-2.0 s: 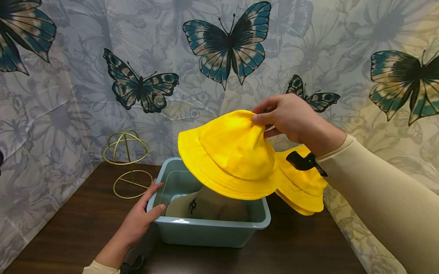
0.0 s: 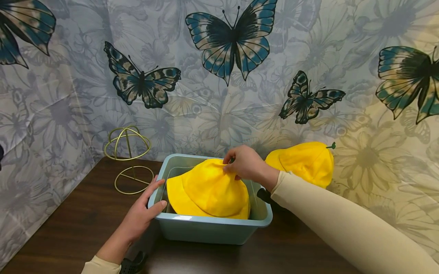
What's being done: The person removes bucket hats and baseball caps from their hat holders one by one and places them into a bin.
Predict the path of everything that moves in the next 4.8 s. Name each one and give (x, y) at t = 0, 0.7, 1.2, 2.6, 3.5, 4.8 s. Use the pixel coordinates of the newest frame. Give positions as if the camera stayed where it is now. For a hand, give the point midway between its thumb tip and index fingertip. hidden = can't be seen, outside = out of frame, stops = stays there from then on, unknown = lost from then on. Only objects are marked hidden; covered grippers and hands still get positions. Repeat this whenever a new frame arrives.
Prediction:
yellow bucket hat with green sprout: (305, 164) (305, 164) (305, 164) (305, 164) (307, 174) (311, 169)
right hand: (229, 169) (218, 178) (245, 166) (340, 140) (327, 147) (336, 144)

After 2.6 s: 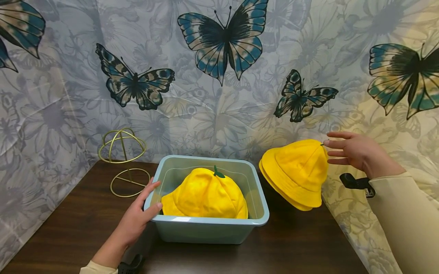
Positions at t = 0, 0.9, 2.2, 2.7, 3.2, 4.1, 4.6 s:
yellow bucket hat with green sprout: (298, 172) (299, 172) (303, 166) (318, 157) (322, 146) (281, 156) (255, 162)
right hand: (333, 137) (321, 145) (330, 141) (346, 133) (357, 117) (311, 119) (285, 126)

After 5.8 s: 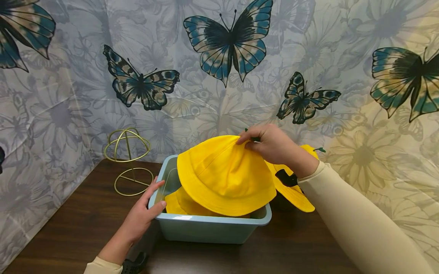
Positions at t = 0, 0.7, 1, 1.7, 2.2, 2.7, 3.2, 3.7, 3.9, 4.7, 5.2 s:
yellow bucket hat with green sprout: (227, 175) (219, 177) (213, 180) (210, 186) (210, 190) stops
right hand: (249, 145) (236, 148) (232, 150) (235, 157) (228, 163) (223, 169) (237, 159) (281, 146) (298, 144) (331, 148) (323, 152)

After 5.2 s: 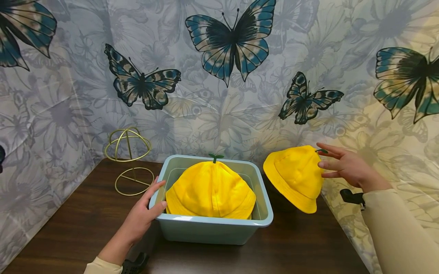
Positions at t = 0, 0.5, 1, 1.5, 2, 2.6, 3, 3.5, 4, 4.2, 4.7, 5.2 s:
yellow bucket hat with green sprout: (296, 177) (295, 176) (297, 176) (301, 173) (307, 170) (312, 165) (312, 162) (315, 157) (313, 153) (310, 150) (290, 151) (266, 154)
right hand: (325, 153) (317, 158) (320, 158) (326, 154) (334, 151) (338, 145) (338, 142) (344, 136) (343, 129) (340, 126) (323, 124) (298, 127)

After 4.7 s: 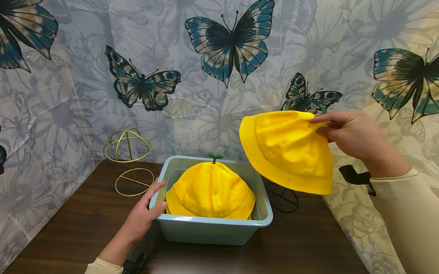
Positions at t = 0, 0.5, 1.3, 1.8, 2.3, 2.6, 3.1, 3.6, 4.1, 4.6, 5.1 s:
yellow bucket hat with green sprout: (289, 151) (265, 154) (229, 164) (221, 175) (219, 183) (214, 183) (210, 185) (211, 187) (211, 189) stops
right hand: (322, 124) (296, 127) (260, 135) (246, 146) (239, 155) (235, 156) (233, 159) (238, 162) (236, 166) (232, 170) (232, 169)

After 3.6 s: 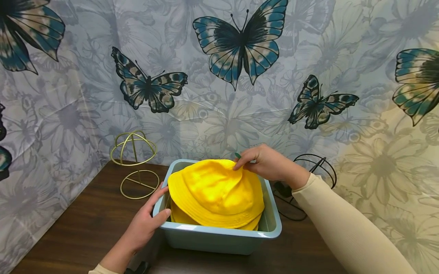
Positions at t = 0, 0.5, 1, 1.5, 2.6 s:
right hand: (245, 169) (244, 173) (239, 177) (239, 176) (307, 183)

